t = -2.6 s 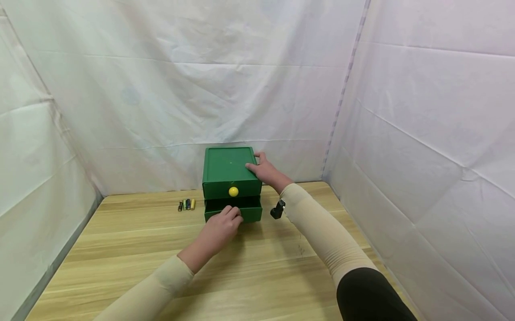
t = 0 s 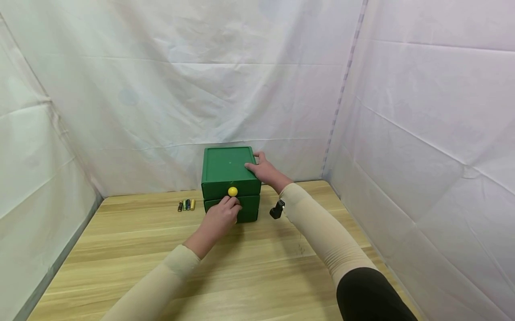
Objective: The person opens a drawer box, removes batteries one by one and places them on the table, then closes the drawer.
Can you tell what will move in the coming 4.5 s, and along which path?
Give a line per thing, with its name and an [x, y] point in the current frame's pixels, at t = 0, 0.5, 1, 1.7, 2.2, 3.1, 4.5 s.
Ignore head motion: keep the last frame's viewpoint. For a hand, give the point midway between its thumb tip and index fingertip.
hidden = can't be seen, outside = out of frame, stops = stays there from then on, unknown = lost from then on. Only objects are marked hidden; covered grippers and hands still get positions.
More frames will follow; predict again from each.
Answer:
left hand: [238, 212] [237, 212] [237, 212] [237, 210] [238, 216] [232, 229] [235, 223]

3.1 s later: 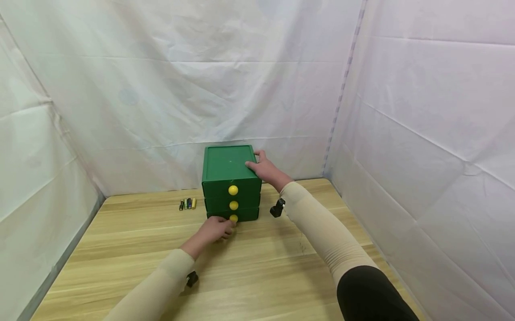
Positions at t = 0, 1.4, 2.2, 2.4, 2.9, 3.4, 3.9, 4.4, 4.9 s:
left hand: [232, 228] [236, 221] [236, 223] [236, 224] [237, 228] [237, 232] [237, 236] [238, 240] [237, 243]

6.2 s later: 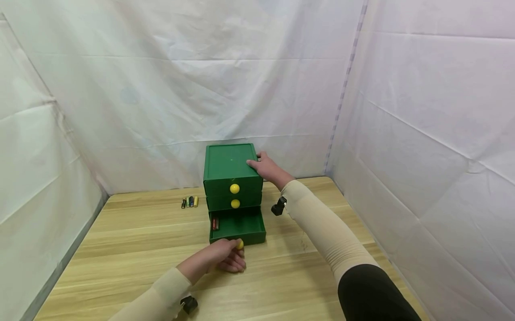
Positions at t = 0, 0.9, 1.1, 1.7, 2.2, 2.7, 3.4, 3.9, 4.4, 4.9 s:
left hand: [241, 251] [241, 258] [241, 260] [244, 261] [244, 276] [239, 250] [230, 230] [225, 233] stops

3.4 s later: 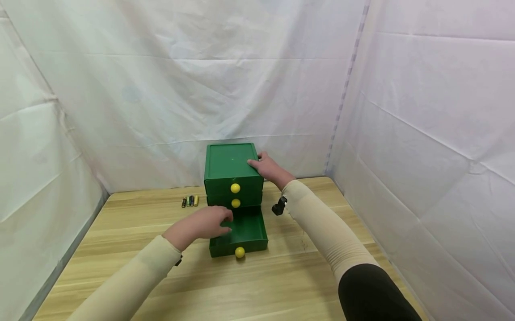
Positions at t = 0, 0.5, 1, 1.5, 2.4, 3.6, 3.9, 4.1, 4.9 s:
black and copper battery: hidden hidden hidden hidden hidden [217, 215] [210, 212] [204, 211] [188, 201]
left hand: [230, 229] [226, 233] [222, 231] [223, 230] [227, 232] [221, 223] [211, 219] [205, 217] [190, 205]

